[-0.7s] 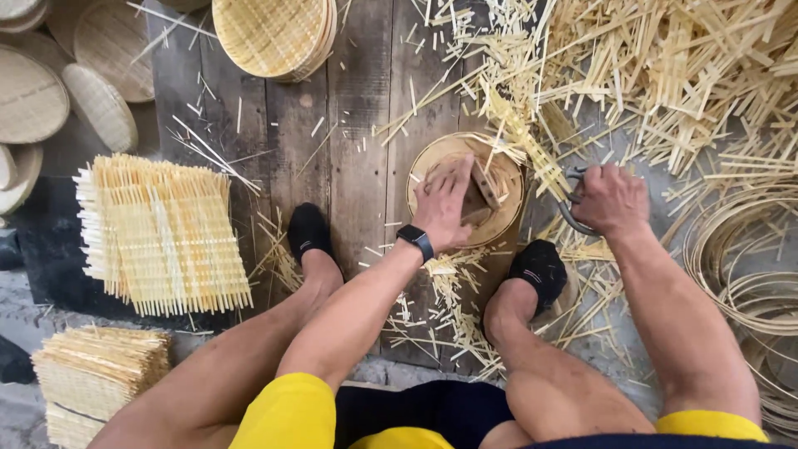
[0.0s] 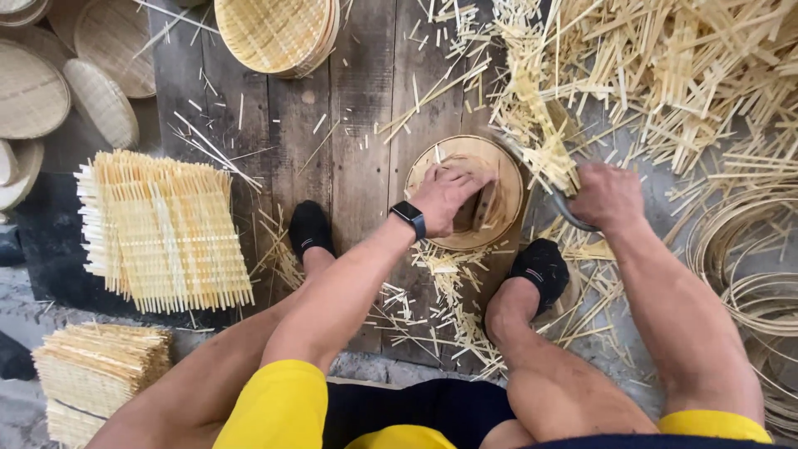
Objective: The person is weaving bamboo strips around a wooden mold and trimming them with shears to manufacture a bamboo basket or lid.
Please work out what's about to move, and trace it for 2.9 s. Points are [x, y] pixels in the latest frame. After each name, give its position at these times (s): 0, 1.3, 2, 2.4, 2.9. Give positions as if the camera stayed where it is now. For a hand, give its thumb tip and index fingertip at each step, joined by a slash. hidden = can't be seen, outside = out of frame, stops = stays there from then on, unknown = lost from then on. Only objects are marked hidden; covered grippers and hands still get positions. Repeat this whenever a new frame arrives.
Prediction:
metal shears: [551, 187] [627, 187] stops
round wooden mold with handle: [469, 195] [467, 206] [469, 208] [473, 205] [505, 208]
left hand: [447, 221]/[494, 171] [424, 167]/[421, 168] [436, 235]/[438, 229] [435, 218]/[434, 203] [429, 185]/[440, 170]
right hand: [556, 190]/[591, 184] [515, 224]/[522, 227] [514, 232]/[511, 233] [515, 216]/[523, 203] [534, 208]/[512, 192]

